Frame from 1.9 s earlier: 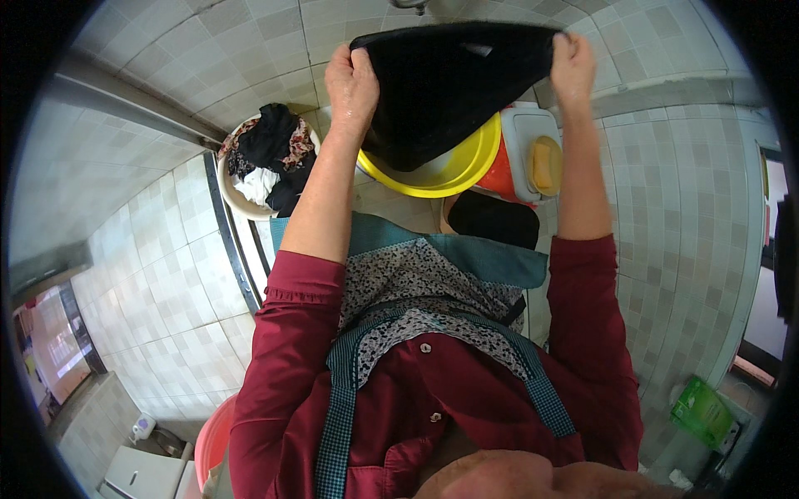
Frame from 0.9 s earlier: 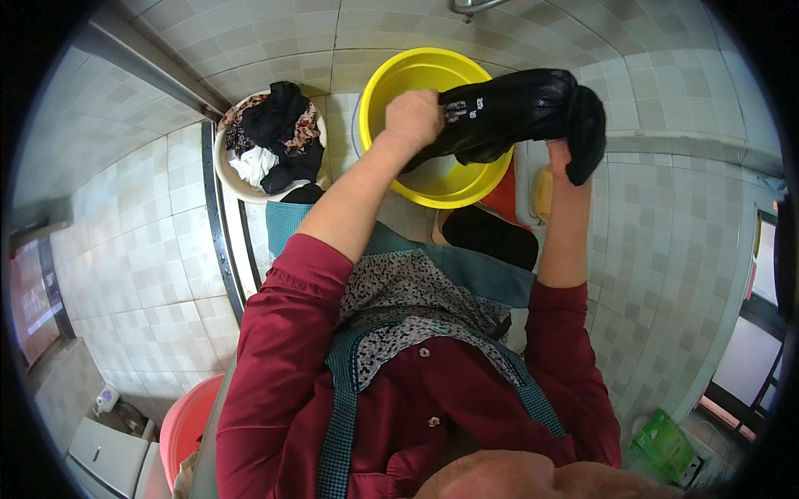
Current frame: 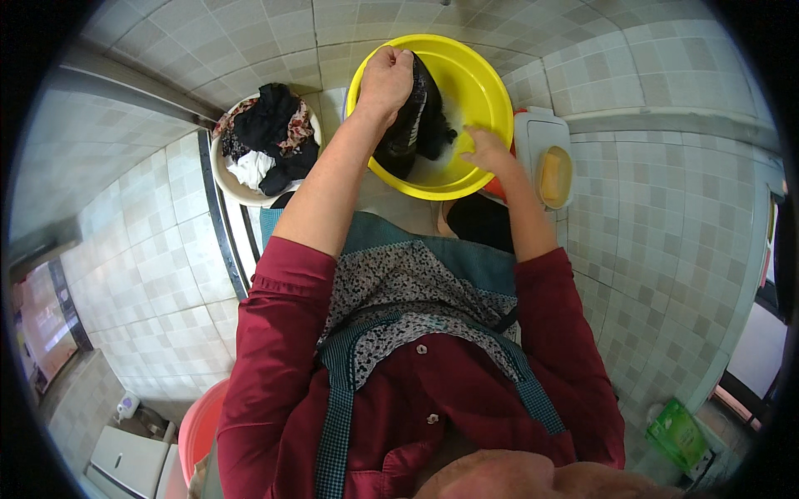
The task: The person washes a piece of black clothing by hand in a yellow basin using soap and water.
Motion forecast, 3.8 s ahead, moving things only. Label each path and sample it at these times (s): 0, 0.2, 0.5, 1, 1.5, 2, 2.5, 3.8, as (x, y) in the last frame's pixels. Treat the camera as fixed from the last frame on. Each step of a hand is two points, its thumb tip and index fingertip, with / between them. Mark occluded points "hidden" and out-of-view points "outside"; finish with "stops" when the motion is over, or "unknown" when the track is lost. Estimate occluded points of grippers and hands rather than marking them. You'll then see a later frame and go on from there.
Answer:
black garment with white print: (418, 119) (420, 114) (408, 114) (410, 100) (448, 107) (454, 112) (418, 124) (481, 118)
left hand: (411, 51)/(411, 62) (415, 50)/(418, 60) (388, 38)/(393, 42) (373, 39)/(383, 43) (421, 68)/(405, 49) (436, 100)/(431, 98) (397, 76)/(402, 79) (440, 85)/(428, 101)
right hand: (461, 154)/(465, 128) (407, 159)/(415, 147) (473, 99)/(461, 106) (425, 117)/(425, 110) (510, 87)/(493, 76) (514, 87)/(510, 84) (438, 129)/(434, 117) (573, 72)/(548, 65)

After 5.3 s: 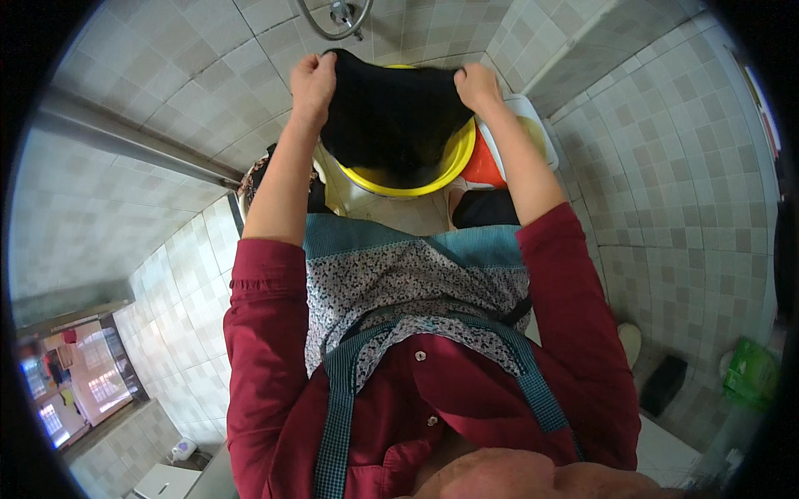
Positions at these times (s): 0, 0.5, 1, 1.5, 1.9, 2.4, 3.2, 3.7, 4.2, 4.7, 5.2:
black garment with white print: (393, 116) (412, 118) (366, 128) (372, 114) (379, 114) (375, 101) (383, 136) (374, 133) (394, 132) (394, 116) (405, 115)
yellow bar of soap: (520, 141) (520, 141) (520, 141) (518, 140) (517, 140) (387, 123) (388, 94) (387, 116) (421, 104) (439, 90) (366, 112)
left hand: (331, 54)/(330, 69) (364, 100)/(352, 87) (352, 107)/(375, 106) (343, 88)/(369, 76) (356, 91)/(379, 80) (357, 101)/(393, 92) (364, 104)/(391, 96) (346, 97)/(378, 95) (382, 123)/(381, 115) (357, 109)/(372, 106) (361, 107)/(373, 103)
right hand: (458, 68)/(463, 73) (474, 60)/(468, 64) (379, 136)/(384, 130) (495, 113)/(498, 107) (518, 151)/(527, 128) (392, 133)/(380, 102) (388, 97)/(393, 86) (376, 114)/(379, 102) (411, 97)/(400, 82) (429, 88)/(417, 73) (351, 121)/(358, 99)

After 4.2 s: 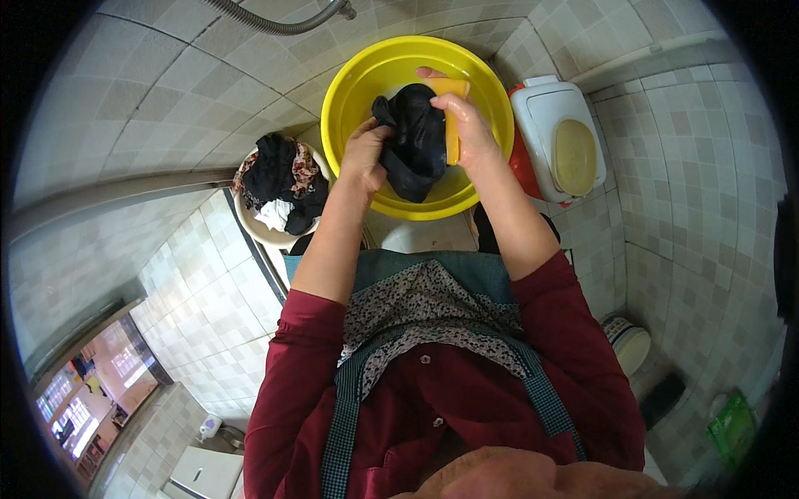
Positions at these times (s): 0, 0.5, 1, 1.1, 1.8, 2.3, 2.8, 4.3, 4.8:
black garment with white print: (413, 140) (413, 120) (428, 118) (401, 164) (369, 129) (395, 135) (405, 123) (390, 117) (417, 128)
yellow bar of soap: (451, 119) (477, 100) (376, 131) (409, 141) (419, 133) (445, 143) (466, 114) (437, 98) (582, 151)
left hand: (397, 126)/(396, 110) (364, 109)/(383, 100) (369, 109)/(384, 100) (383, 107)/(399, 106) (328, 86)/(354, 76) (391, 96)/(382, 87) (369, 94)/(387, 97) (365, 95)/(373, 90) (393, 102)/(393, 88)
right hand: (436, 100)/(420, 75) (460, 88)/(444, 62) (356, 139)/(364, 106) (376, 105)/(385, 91) (405, 131)/(390, 107) (417, 117)/(396, 91) (433, 91)/(433, 75) (427, 99)/(417, 82) (573, 135)/(594, 132)

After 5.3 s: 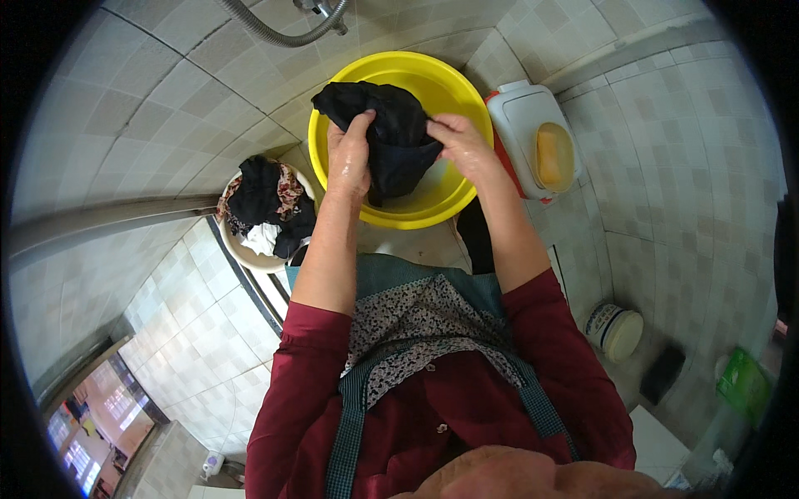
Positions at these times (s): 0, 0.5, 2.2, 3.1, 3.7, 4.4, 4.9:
black garment with white print: (393, 131) (430, 126) (377, 169) (372, 127) (374, 127) (395, 131) (366, 130)
left hand: (363, 106)/(368, 96) (390, 112)/(374, 110) (405, 130)/(414, 130) (368, 111)/(387, 114) (384, 130)/(377, 121) (341, 94)/(363, 90) (373, 129)/(374, 121)
right hand: (429, 118)/(423, 128) (507, 86)/(495, 89) (404, 99)/(410, 114) (380, 128)/(389, 132) (360, 156)/(374, 163) (410, 94)/(405, 90) (366, 148)/(380, 147)

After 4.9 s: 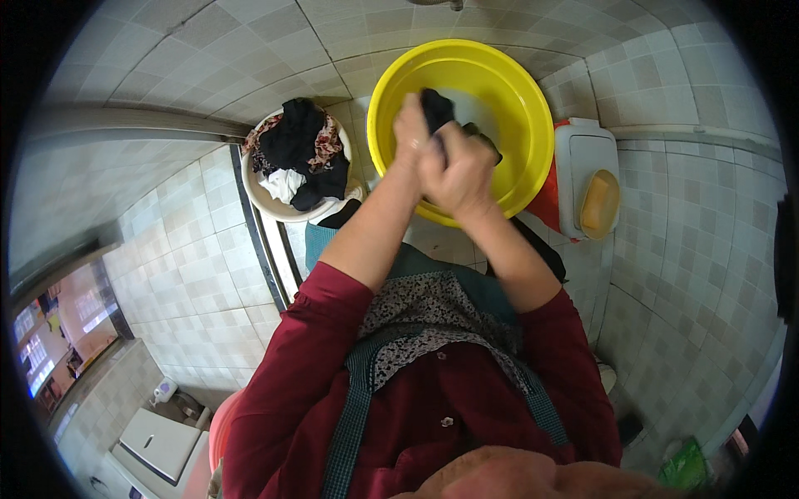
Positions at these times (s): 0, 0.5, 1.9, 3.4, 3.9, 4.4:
black garment with white print: (439, 115) (450, 150) (436, 145) (456, 130) (432, 136) (454, 164)
left hand: (446, 116)/(447, 108) (436, 101)/(454, 104) (441, 116)/(466, 111) (427, 78)/(473, 77) (422, 99)/(458, 81) (464, 143)/(465, 132)
right hand: (437, 134)/(448, 137) (456, 117)/(465, 121) (472, 151)/(473, 147) (514, 126)/(506, 97) (509, 108)/(507, 102) (505, 125)/(489, 115)

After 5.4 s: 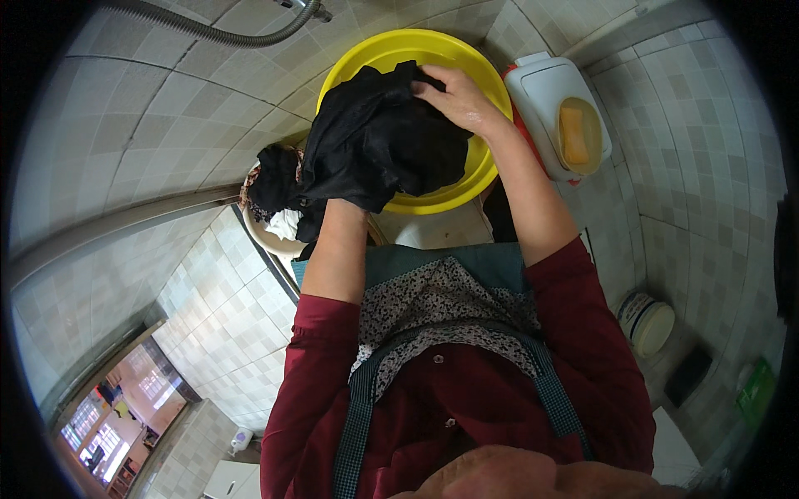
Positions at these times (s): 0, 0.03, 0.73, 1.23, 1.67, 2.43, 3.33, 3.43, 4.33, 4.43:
black garment with white print: (381, 137) (380, 137) (416, 112) (384, 129) (395, 129) (371, 141) (387, 136) (390, 149) (369, 124) (367, 125)
yellow bar of soap: (573, 136) (573, 136) (573, 136) (573, 136) (573, 128) (360, 105) (362, 92) (354, 115) (462, 141) (460, 139)
left hand: (350, 102)/(373, 91) (349, 103)/(372, 92) (368, 102)/(405, 93) (390, 100)/(414, 91) (377, 96)/(400, 86) (366, 88)/(391, 73) (388, 94)/(409, 87) (398, 96)/(415, 88) (360, 93)/(372, 81) (353, 96)/(367, 84)
right hand: (412, 84)/(411, 64) (414, 81)/(413, 65) (479, 36)/(450, 34) (426, 111)/(416, 88) (568, 125)/(574, 103) (343, 114)/(351, 81) (352, 98)/(349, 62) (346, 119)/(345, 91) (420, 92)/(425, 86) (424, 91)/(423, 87)

